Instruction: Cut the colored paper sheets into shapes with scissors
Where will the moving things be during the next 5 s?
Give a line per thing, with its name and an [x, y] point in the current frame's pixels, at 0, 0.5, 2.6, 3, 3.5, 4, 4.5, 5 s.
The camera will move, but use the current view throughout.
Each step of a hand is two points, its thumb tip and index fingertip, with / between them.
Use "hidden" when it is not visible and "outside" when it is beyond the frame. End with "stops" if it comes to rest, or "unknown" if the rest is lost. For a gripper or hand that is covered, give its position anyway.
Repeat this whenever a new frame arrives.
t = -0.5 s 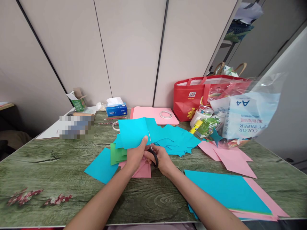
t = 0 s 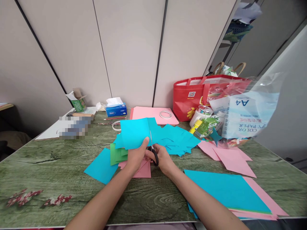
black-handled scissors: [153, 149] [153, 149] [165, 143] [148, 155] [149, 152] stops
creased blue paper sheet: [141, 132] [141, 132] [146, 128] [134, 125] [138, 128] stops
left hand: [149, 138]/[147, 144] [148, 139]/[145, 142] [143, 132]/[143, 138] [138, 128]/[142, 137] [144, 134]/[145, 142] [145, 135]/[146, 137] stops
right hand: [143, 153]/[149, 154] [143, 153]/[150, 153] [159, 137]/[160, 139] [140, 165]/[140, 155] [141, 161]/[142, 153] stops

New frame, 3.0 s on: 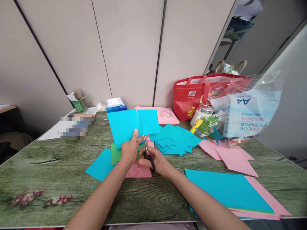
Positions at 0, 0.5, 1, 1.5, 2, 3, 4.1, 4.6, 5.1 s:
black-handled scissors: [148, 155] [150, 152] [151, 151] stops
creased blue paper sheet: [134, 125] [138, 128] [137, 128] [138, 129] [138, 129] hidden [139, 129] [141, 129] [141, 129]
left hand: [138, 128]/[142, 137] [144, 134]/[146, 142] stops
right hand: [140, 165]/[140, 155] [141, 161]/[142, 153] [143, 158]/[145, 152] [143, 158]/[143, 152] [143, 161]/[142, 151] [143, 157]/[145, 154] [142, 157]/[145, 153] [144, 155]/[146, 151] [144, 154]/[146, 152]

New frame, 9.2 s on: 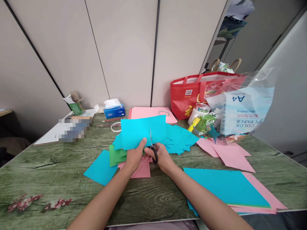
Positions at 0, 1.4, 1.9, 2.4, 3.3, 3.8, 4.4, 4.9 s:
black-handled scissors: [153, 147] [153, 147] [155, 146] [158, 142] [179, 140] [166, 139] [170, 139] [169, 140]
creased blue paper sheet: hidden [144, 132] hidden hidden [169, 132] hidden hidden hidden
creased blue paper sheet: hidden hidden hidden hidden [131, 138] [144, 134] [156, 133] [153, 133]
right hand: [144, 150]/[148, 151] [144, 150]/[149, 154] [146, 148]/[150, 152] [149, 142]/[152, 140] [176, 133]/[180, 133] [158, 137]/[164, 132] [161, 136]/[165, 134] [160, 136]/[164, 137]

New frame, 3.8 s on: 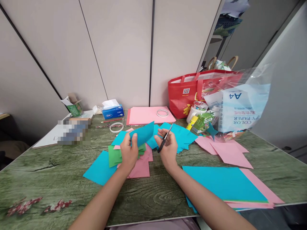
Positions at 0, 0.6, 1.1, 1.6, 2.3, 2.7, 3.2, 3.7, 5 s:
black-handled scissors: [165, 139] [168, 138] [167, 139] [163, 140] [167, 138] [166, 139] [163, 139] [174, 135] [146, 153]
creased blue paper sheet: [142, 134] [154, 132] [151, 133] [148, 134] [152, 129] [149, 128] [142, 131] [142, 127] hidden
left hand: [136, 135]/[138, 138] [145, 134]/[153, 138] [137, 130]/[143, 130] [145, 137]/[150, 139] [130, 129]/[134, 129] [123, 127]/[133, 128] [137, 131]/[139, 131] [139, 132]/[137, 130] unknown
right hand: [156, 137]/[162, 132] [160, 135]/[164, 134] [158, 136]/[162, 137] [155, 137]/[159, 138] [158, 135]/[163, 136] [157, 136]/[162, 136] [155, 138]/[158, 136] [165, 130]/[169, 129] [138, 160]/[136, 152]

